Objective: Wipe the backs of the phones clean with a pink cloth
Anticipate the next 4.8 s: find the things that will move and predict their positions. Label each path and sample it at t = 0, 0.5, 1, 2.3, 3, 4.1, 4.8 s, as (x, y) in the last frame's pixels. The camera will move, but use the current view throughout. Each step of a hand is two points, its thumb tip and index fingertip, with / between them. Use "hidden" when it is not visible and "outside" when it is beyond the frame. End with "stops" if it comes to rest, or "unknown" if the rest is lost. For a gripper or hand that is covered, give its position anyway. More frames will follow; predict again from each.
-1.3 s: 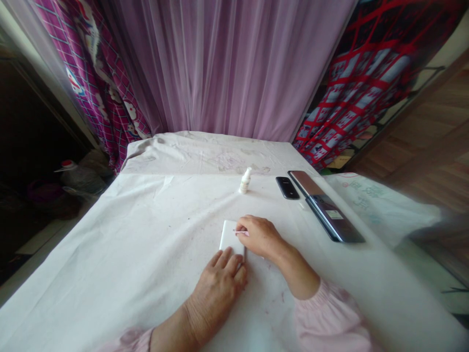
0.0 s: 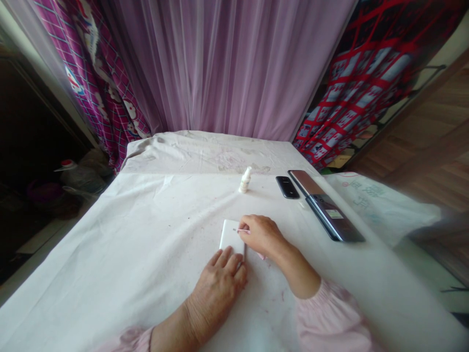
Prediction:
pink cloth: (246, 233) (253, 243) (251, 233) (246, 225) (243, 230) (243, 232) (245, 225)
right hand: (242, 231)/(241, 232) (242, 231)/(241, 231) (245, 222)/(243, 224) (245, 222)/(242, 225) (243, 230)/(240, 231) (241, 231)/(239, 232) (242, 224)/(239, 226)

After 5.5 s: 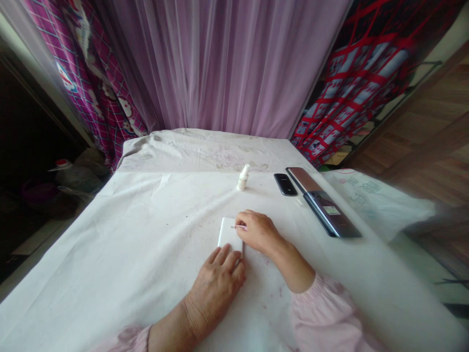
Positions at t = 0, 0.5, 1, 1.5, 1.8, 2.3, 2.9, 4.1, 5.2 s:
right hand: (241, 227)/(238, 228) (240, 233)/(236, 233) (239, 224)/(236, 226) (239, 222)/(235, 224) (239, 221)/(236, 224) (232, 221)/(230, 224) (233, 225)/(229, 226) stops

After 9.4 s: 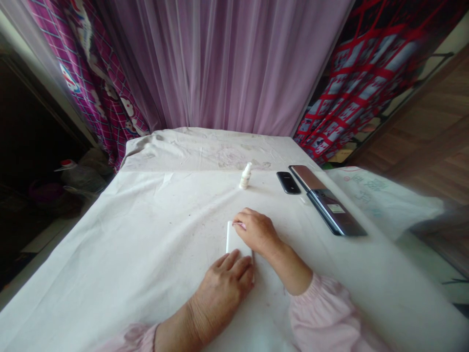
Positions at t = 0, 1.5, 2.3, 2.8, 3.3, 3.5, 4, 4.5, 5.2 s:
white smartphone: (239, 247) (239, 248) (235, 246) (238, 254) (232, 246) (232, 239) (239, 254) stops
pink cloth: (241, 225) (240, 230) (253, 229) (261, 222) (271, 232) (275, 237) (293, 259) (271, 241) (263, 236)
left hand: (252, 279)/(253, 273) (251, 279)/(252, 275) (250, 274)/(249, 271) (230, 251)/(246, 244) (214, 246)/(234, 228) (218, 249)/(223, 227) (229, 274)/(220, 248) (226, 276)/(217, 253) (232, 278)/(222, 253)
right hand: (238, 222)/(235, 226) (233, 232)/(230, 235) (241, 212)/(239, 214) (252, 208)/(250, 210) unknown

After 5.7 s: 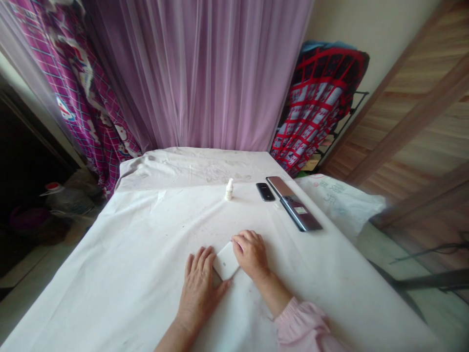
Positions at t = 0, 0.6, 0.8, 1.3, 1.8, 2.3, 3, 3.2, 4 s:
pink cloth: (237, 244) (233, 251) (236, 247) (251, 234) (244, 241) (238, 245) (235, 248) (238, 247) (245, 238)
right hand: (236, 241)/(232, 242) (231, 246)/(227, 248) (235, 244)/(231, 245) (246, 233)/(242, 231) (245, 238)/(238, 236) (238, 241)/(233, 240) (234, 245)/(229, 245) (237, 242)/(231, 242) (245, 235)/(239, 235)

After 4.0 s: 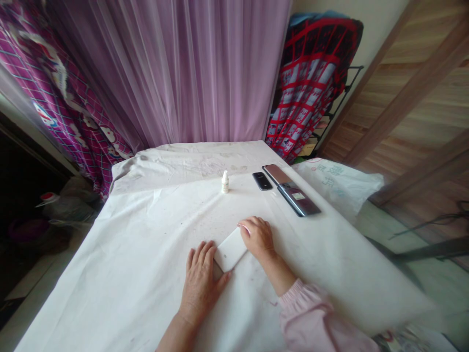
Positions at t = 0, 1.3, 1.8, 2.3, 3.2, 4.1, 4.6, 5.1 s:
pink cloth: (244, 229) (239, 235) (244, 230) (242, 232) (233, 241) (245, 232) (251, 234) (252, 235)
right hand: (244, 226)/(238, 226) (238, 232)/(232, 232) (244, 226)/(238, 226) (241, 230)/(235, 230) (232, 237)/(228, 238) (245, 228)/(239, 228) (252, 235)/(248, 236) (252, 234)/(249, 236)

